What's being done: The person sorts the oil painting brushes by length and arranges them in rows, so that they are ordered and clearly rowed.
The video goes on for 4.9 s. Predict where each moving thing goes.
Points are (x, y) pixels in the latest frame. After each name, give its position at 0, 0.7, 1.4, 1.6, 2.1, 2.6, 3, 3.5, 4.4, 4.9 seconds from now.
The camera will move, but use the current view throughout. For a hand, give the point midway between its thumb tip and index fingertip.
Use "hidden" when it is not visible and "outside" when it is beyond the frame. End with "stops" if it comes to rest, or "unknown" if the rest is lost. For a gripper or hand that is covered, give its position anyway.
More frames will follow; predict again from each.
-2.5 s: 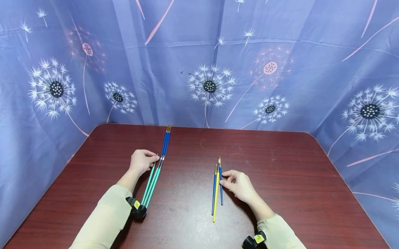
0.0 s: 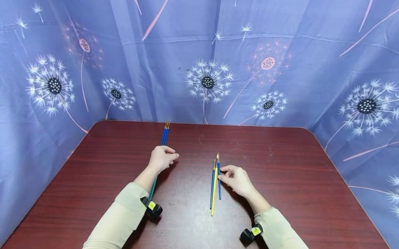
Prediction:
blue paintbrush: (212, 185) (212, 185) (212, 185) (212, 185) (212, 185) (212, 185) (206, 184) (206, 184) (207, 180) (202, 176)
left hand: (179, 154) (199, 159) (213, 161) (216, 161) (218, 161) (217, 162) (216, 164) (215, 162) (208, 157) (202, 153)

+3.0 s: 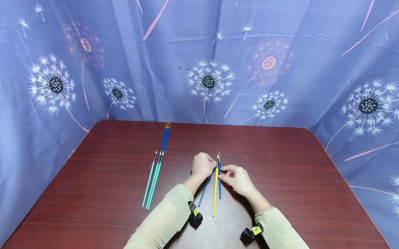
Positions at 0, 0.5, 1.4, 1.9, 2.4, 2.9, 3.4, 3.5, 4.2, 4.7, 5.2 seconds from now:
blue paintbrush: (206, 183) (207, 184) (207, 180) (202, 175) (195, 171) (185, 168) (178, 166) (177, 166) (170, 157) (165, 149) (159, 145)
left hand: (217, 163) (215, 161) (209, 157) (203, 152) (194, 148) (185, 145) (177, 143) (175, 143) (162, 138) (160, 138) (157, 135)

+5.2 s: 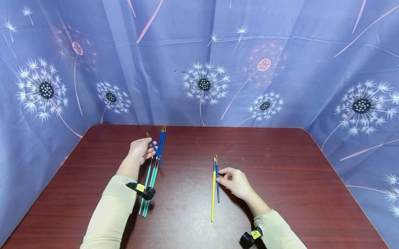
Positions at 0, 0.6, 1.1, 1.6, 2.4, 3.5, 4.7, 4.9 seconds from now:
blue paintbrush: (155, 149) (154, 146) (152, 143) (149, 140) (154, 139) (159, 141) stops
left hand: (153, 139) (152, 139) (152, 139) (151, 137) (156, 137) (156, 138) (172, 144) (176, 145)

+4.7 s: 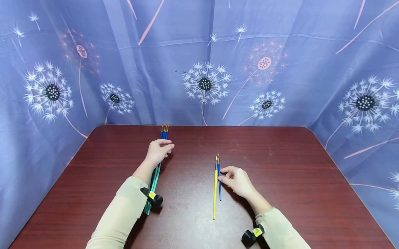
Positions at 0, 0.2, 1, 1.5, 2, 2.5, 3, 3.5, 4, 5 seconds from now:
yellow paintbrush: (216, 188) (216, 188) (216, 188) (216, 188) (216, 188) (215, 188) (215, 188) (212, 188) (211, 189) (203, 185)
left hand: (174, 143) (178, 144) (198, 149) (207, 152) (213, 156) (218, 159) (219, 160) (218, 161) (218, 162) (215, 162)

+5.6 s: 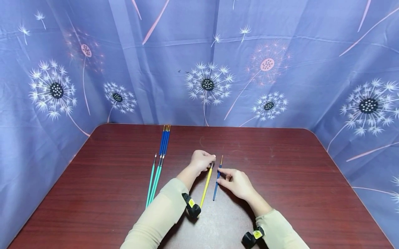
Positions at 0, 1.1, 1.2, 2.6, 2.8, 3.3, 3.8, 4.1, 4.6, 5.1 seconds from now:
yellow paintbrush: (206, 185) (201, 183) (201, 183) (184, 177) (181, 177) (173, 176) (165, 175) (159, 173) (150, 175) (142, 177)
blue paintbrush: (218, 178) (222, 182) stops
left hand: (216, 159) (208, 153) (206, 153) (185, 146) (182, 146) (172, 145) (162, 145) (156, 144) (149, 145) (146, 148)
right hand: (219, 175) (220, 178) (221, 178) (227, 171) (227, 172) (225, 173) stops

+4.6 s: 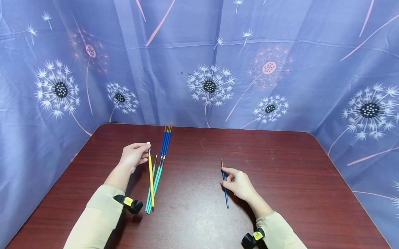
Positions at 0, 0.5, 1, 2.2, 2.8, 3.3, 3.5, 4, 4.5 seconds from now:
yellow paintbrush: (151, 175) (143, 177) (144, 178) (150, 181) stops
left hand: (151, 145) (148, 148) (149, 150) (157, 155) (158, 156) stops

